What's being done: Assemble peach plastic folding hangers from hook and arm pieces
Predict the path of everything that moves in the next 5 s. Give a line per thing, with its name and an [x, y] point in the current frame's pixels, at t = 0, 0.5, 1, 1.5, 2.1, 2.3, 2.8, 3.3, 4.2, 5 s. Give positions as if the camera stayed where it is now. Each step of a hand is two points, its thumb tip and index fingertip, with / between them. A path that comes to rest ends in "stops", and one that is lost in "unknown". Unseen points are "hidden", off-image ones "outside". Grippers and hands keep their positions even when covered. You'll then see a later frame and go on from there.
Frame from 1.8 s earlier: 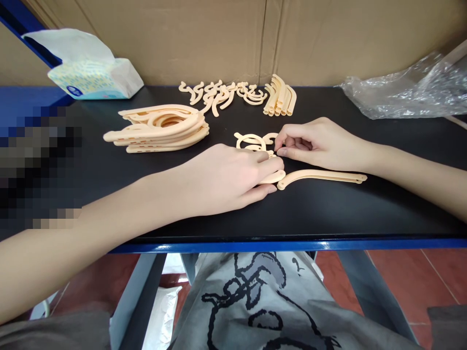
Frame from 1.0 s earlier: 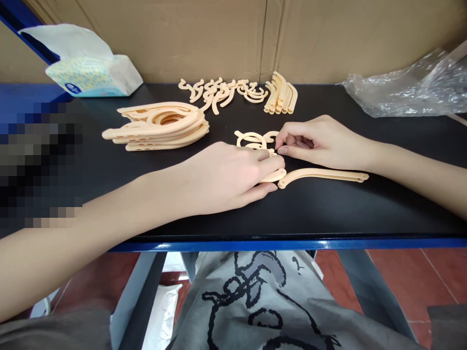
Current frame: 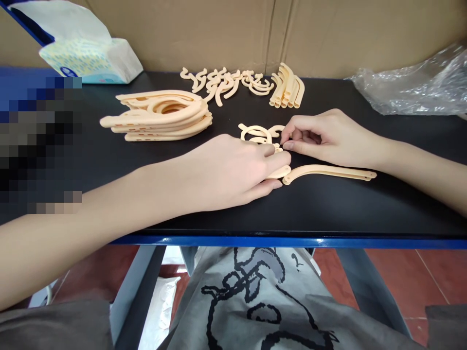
peach plastic hanger arm: [276, 173] [273, 166] [239, 157] [239, 157] [240, 158] [240, 158] [264, 168] [265, 169] [268, 171] [271, 172]
left hand: [274, 180]/[271, 171] [271, 174]/[267, 167] [275, 174]/[253, 175] [269, 173]/[256, 167] [269, 174]/[256, 171] [268, 174]/[256, 171] [267, 174]/[259, 167] [268, 174]/[261, 167] [267, 177]/[259, 168] [270, 178]/[264, 170]

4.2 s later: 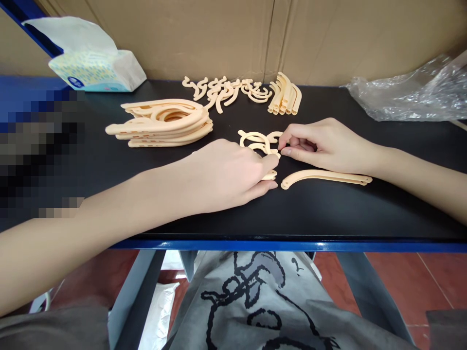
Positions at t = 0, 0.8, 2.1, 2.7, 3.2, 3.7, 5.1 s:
peach plastic hanger arm: [267, 176] [270, 177] [236, 163] [236, 164] [261, 162] [263, 146] [235, 155]
peach plastic hanger hook: [255, 136] [255, 136] [255, 136] [259, 144] [273, 133] [284, 130] [281, 137]
peach plastic hanger hook: [273, 137] [273, 137] [273, 137] [280, 137] [294, 128] [305, 121] [304, 144]
peach plastic hanger hook: [258, 147] [258, 147] [258, 147] [258, 147] [277, 152] [284, 151] [277, 164]
left hand: [266, 182]/[258, 173] [269, 182]/[263, 175] [271, 178]/[258, 174] [270, 176]/[257, 175] [274, 168]/[259, 170] [273, 153]/[263, 156] [270, 164]/[265, 162]
right hand: [284, 153]/[283, 155] [284, 154]/[281, 156] [282, 142]/[275, 140] [289, 136]/[275, 135] [299, 127]/[293, 130] [297, 123]/[304, 130] [276, 152]/[310, 152]

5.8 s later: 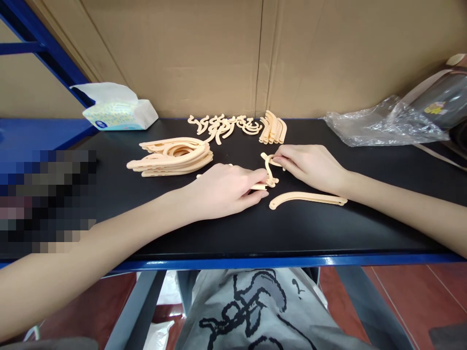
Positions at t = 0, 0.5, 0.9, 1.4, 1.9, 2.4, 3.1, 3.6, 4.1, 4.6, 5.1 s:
peach plastic hanger arm: [233, 182] [233, 182] [234, 182] [232, 182] [231, 183] [230, 183] [218, 174] [220, 175] [217, 175] [216, 174] [226, 173]
peach plastic hanger hook: [274, 159] [276, 159] [279, 149] [276, 151] [277, 149] [277, 149] [277, 149] [277, 149] [277, 163] [279, 169] [279, 169]
peach plastic hanger hook: hidden hidden hidden hidden [288, 146] [296, 143] [284, 163] [290, 157] [291, 158] [281, 160] [276, 158]
left hand: [261, 191]/[254, 190] [261, 192]/[255, 191] [261, 192]/[254, 192] [261, 193]/[255, 192] [259, 194]/[253, 194] [258, 193]/[253, 194] [244, 178]/[249, 170] [247, 180]/[254, 179] [251, 181]/[249, 179] [248, 179]/[236, 181] [255, 175]/[246, 179]
right hand: [274, 159]/[280, 166] [272, 164]/[289, 168] [283, 152]/[280, 152] [286, 153]/[282, 152] [283, 154]/[288, 154] [293, 143]/[296, 145] [279, 167]/[272, 165] [278, 163]/[286, 164] [280, 172]/[288, 167] [278, 162]/[277, 161] [283, 152]/[272, 155]

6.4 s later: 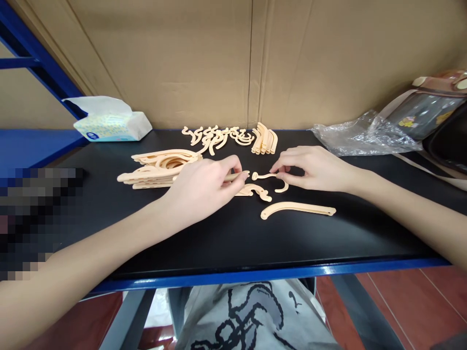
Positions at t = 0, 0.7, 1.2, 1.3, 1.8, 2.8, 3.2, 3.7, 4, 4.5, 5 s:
peach plastic hanger arm: [212, 179] [213, 183] [214, 182] [218, 180] [232, 190] [229, 190] [231, 192] [234, 194] [235, 194] [237, 196] [237, 198]
peach plastic hanger hook: [277, 176] [282, 180] [289, 156] [289, 154] [277, 161] [277, 154] [269, 159] [269, 161] [269, 165] [268, 168] [272, 166]
left hand: [245, 175]/[235, 181] [236, 191]/[232, 191] [249, 189]/[237, 184] [254, 184]/[238, 185] [265, 196]/[254, 186] [262, 193]/[246, 198] [261, 198]/[249, 195] [263, 203]/[255, 198] [264, 204]/[258, 199] [267, 205]/[260, 198] [267, 208]/[257, 201]
right hand: [278, 177]/[273, 177] [278, 177]/[282, 177] [285, 153]/[276, 165] [284, 156]/[271, 171] [280, 167]/[259, 174] [271, 160]/[277, 162] [269, 168]/[265, 172] [271, 182]/[268, 173] [273, 184]/[269, 175] [271, 192]/[267, 186] [269, 195]/[272, 192]

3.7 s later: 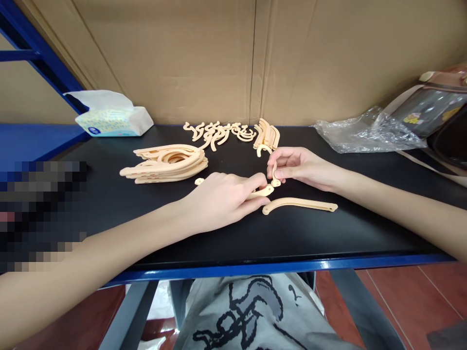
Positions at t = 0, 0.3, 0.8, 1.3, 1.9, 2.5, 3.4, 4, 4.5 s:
peach plastic hanger arm: [236, 190] [237, 190] [238, 191] [239, 194] [237, 194] [236, 191] [233, 209] [227, 202] [223, 208]
peach plastic hanger arm: [299, 202] [299, 202] [299, 202] [299, 202] [299, 202] [299, 202] [298, 205] [292, 177] [295, 175]
peach plastic hanger hook: [271, 157] [271, 161] [270, 164] [274, 162] [275, 160] [279, 161] [265, 161] [256, 147] [262, 151]
left hand: [264, 199]/[256, 194] [265, 200]/[260, 195] [269, 201]/[261, 193] [268, 204]/[258, 196] [265, 201]/[260, 194] [262, 197]/[258, 193] [268, 195]/[268, 190] [261, 171]/[263, 181] [265, 176]/[273, 179]
right hand: [273, 177]/[270, 169] [275, 180]/[271, 171] [272, 188]/[269, 182] [271, 191]/[273, 188] [269, 191]/[273, 188] [269, 190]/[272, 185] [281, 221]/[277, 215] [277, 181]/[279, 191] [269, 191]/[276, 186]

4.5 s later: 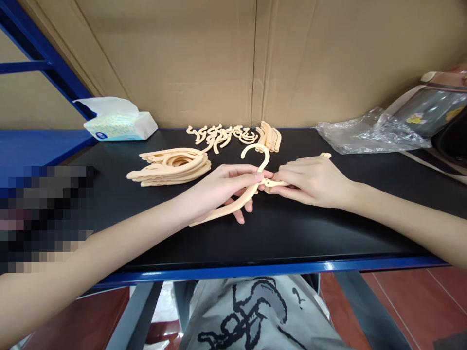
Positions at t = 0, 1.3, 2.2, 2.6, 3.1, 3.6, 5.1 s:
peach plastic hanger arm: [226, 209] [229, 212] [222, 195] [221, 191] [222, 189] [220, 189] [223, 199]
peach plastic hanger arm: [297, 176] [301, 184] [298, 186] [296, 183] [298, 181] [299, 181] [294, 187]
peach plastic hanger hook: [263, 153] [269, 163] [277, 162] [275, 164] [277, 162] [280, 156] [277, 163]
left hand: [267, 177]/[275, 180] [274, 191]/[266, 194] [257, 197]/[248, 194] [259, 197]/[244, 197] [262, 196]/[247, 196] [263, 191]/[251, 188] [262, 203]/[249, 201]
right hand: [271, 192]/[278, 187] [268, 201]/[272, 192] [265, 199]/[277, 197] [267, 197]/[278, 194] [269, 198]/[281, 194] [269, 197]/[279, 191] [264, 207]/[270, 197]

